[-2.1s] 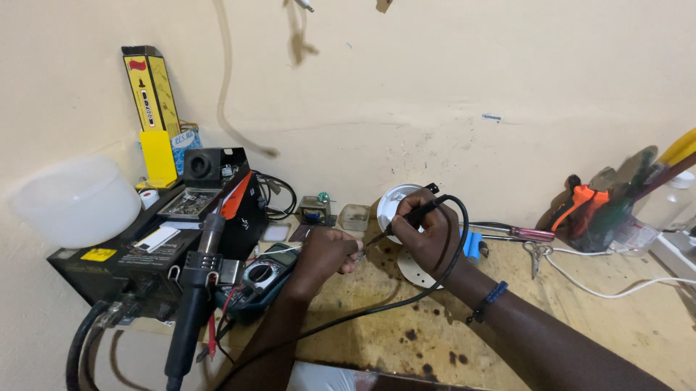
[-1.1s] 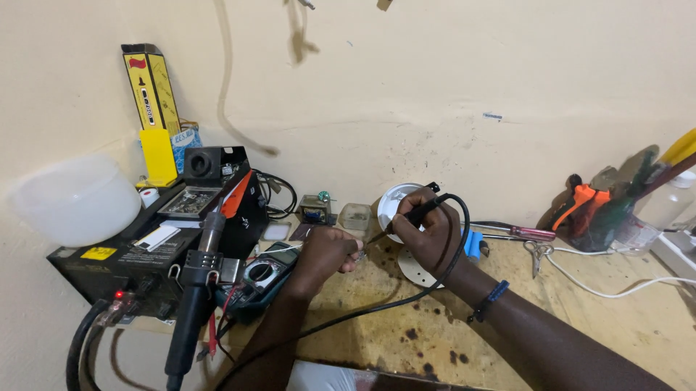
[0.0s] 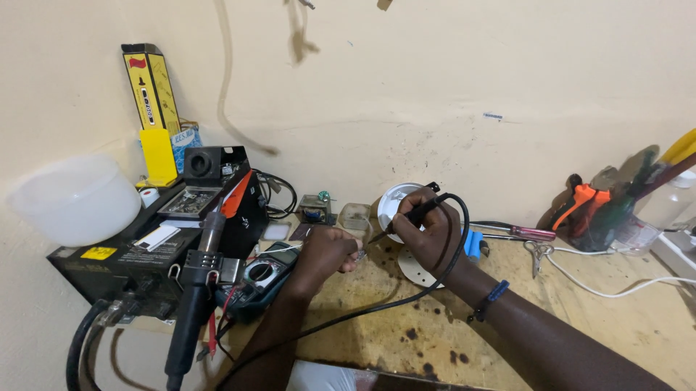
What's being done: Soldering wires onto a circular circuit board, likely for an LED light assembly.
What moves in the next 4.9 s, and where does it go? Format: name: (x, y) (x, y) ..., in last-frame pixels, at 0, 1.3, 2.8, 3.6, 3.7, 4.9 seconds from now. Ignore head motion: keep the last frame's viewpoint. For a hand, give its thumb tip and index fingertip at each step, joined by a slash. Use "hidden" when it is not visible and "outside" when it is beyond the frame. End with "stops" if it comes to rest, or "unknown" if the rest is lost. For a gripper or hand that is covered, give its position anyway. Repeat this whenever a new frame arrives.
black soldering iron: (412, 216) (416, 213) (414, 213) (417, 208) (417, 208) (166, 140)
right hand: (400, 213)/(406, 214) (403, 207)/(410, 210) (401, 208)/(408, 211) (401, 203)/(408, 206) (402, 202)/(408, 205) (153, 131)/(167, 125)

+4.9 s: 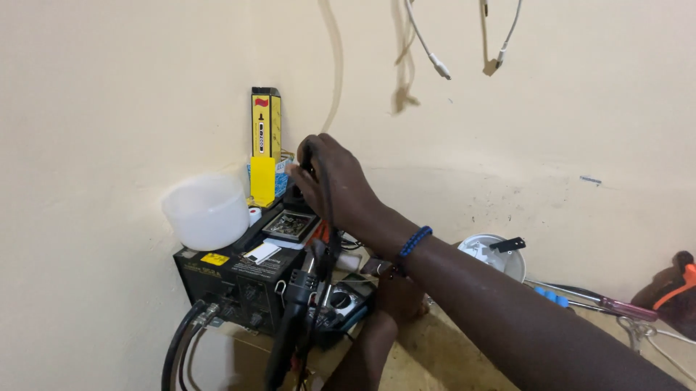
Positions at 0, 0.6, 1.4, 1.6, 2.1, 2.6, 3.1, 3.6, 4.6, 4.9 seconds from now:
black soldering iron: (303, 174) (280, 208) stops
black-handled tweezers: (594, 292) (594, 292) (594, 292) (594, 292) (584, 287) (503, 264) (504, 269) (505, 270) (527, 301) (532, 300)
short thin wire: hidden hidden (476, 258) (483, 248) (472, 256) (471, 258) (474, 261) (474, 262) (492, 262) (504, 253)
left hand: (429, 294)/(426, 296) (416, 294)/(421, 289) (475, 257)/(470, 257) (487, 253)/(481, 254) (469, 259)/(470, 260) (465, 257)/(464, 259) (466, 260)/(465, 262) (467, 260)/(465, 263) (501, 267)/(501, 274) (510, 268)/(513, 278)
right hand: (292, 166)/(302, 161) (332, 196)/(329, 178) (575, 245)/(572, 239) (583, 263)/(577, 259) (591, 289)/(597, 286) (513, 282)/(505, 272) (512, 288)/(505, 280) (511, 289)/(504, 281) (503, 274)/(498, 276) (592, 282)/(593, 281)

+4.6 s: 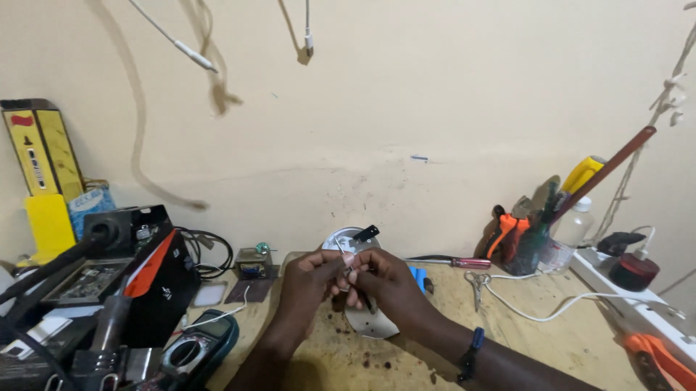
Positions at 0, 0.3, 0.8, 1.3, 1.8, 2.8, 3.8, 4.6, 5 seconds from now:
black-handled tweezers: (363, 295) (371, 291) (364, 298) (354, 296) (349, 297) (335, 295) (332, 300) stops
small metal scissors: (476, 285) (476, 285) (472, 280) (412, 202) (379, 221) (356, 264) stops
short thin wire: (344, 256) (354, 243) (357, 252) (351, 245) (345, 246) (337, 241) stops
left hand: (353, 259)/(354, 266) (361, 257)/(367, 266) (365, 268)/(368, 279) (359, 265)/(362, 273) (352, 263)/(357, 268) (340, 256)/(345, 270) (340, 257)/(345, 269) (340, 260)/(345, 274) (341, 260)/(344, 276)
right hand: (353, 267)/(349, 269) (438, 248)/(439, 246) (460, 274)/(469, 273) (413, 216)/(424, 210) (378, 231)/(403, 240) (361, 273)/(348, 259) (369, 273)/(352, 259) stops

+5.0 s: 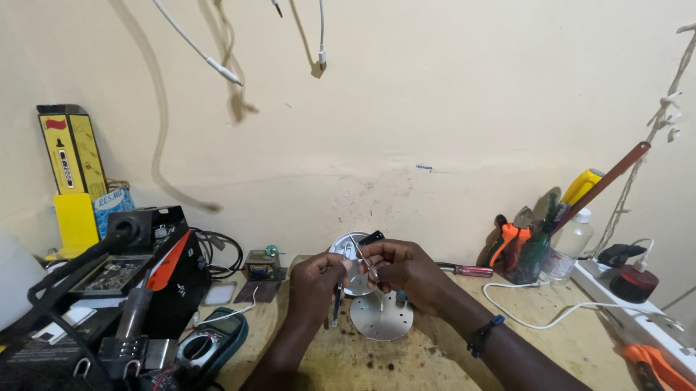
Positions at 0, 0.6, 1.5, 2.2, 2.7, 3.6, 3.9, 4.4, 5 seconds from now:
black soldering iron: (89, 254) (89, 254) (89, 254) (89, 254) (90, 271) (380, 217) (381, 245) (380, 255) (377, 255)
black-handled tweezers: (336, 301) (336, 302) (344, 267) (327, 270) (317, 272) (298, 281) (305, 290) stops
small metal scissors: (367, 264) (367, 264) (462, 262) (466, 306) stops
short thin wire: (347, 245) (347, 246) (355, 250) (334, 255) (322, 257) (305, 270) (312, 282) (316, 288) (317, 288)
left hand: (347, 263)/(350, 279) (347, 264)/(351, 278) (348, 264)/(352, 269) (303, 260)/(306, 259) (317, 267)/(320, 272) (301, 282)/(306, 279) (303, 296)/(310, 296) (306, 301)/(309, 299) (307, 300)/(313, 300)
right hand: (375, 277)/(355, 263) (375, 277)/(358, 262) (460, 255)/(451, 255) (304, 251)/(300, 245) (105, 267)/(81, 250) (390, 197)/(383, 203) (377, 237)/(378, 239) (365, 253)/(375, 247) (363, 250)/(370, 254)

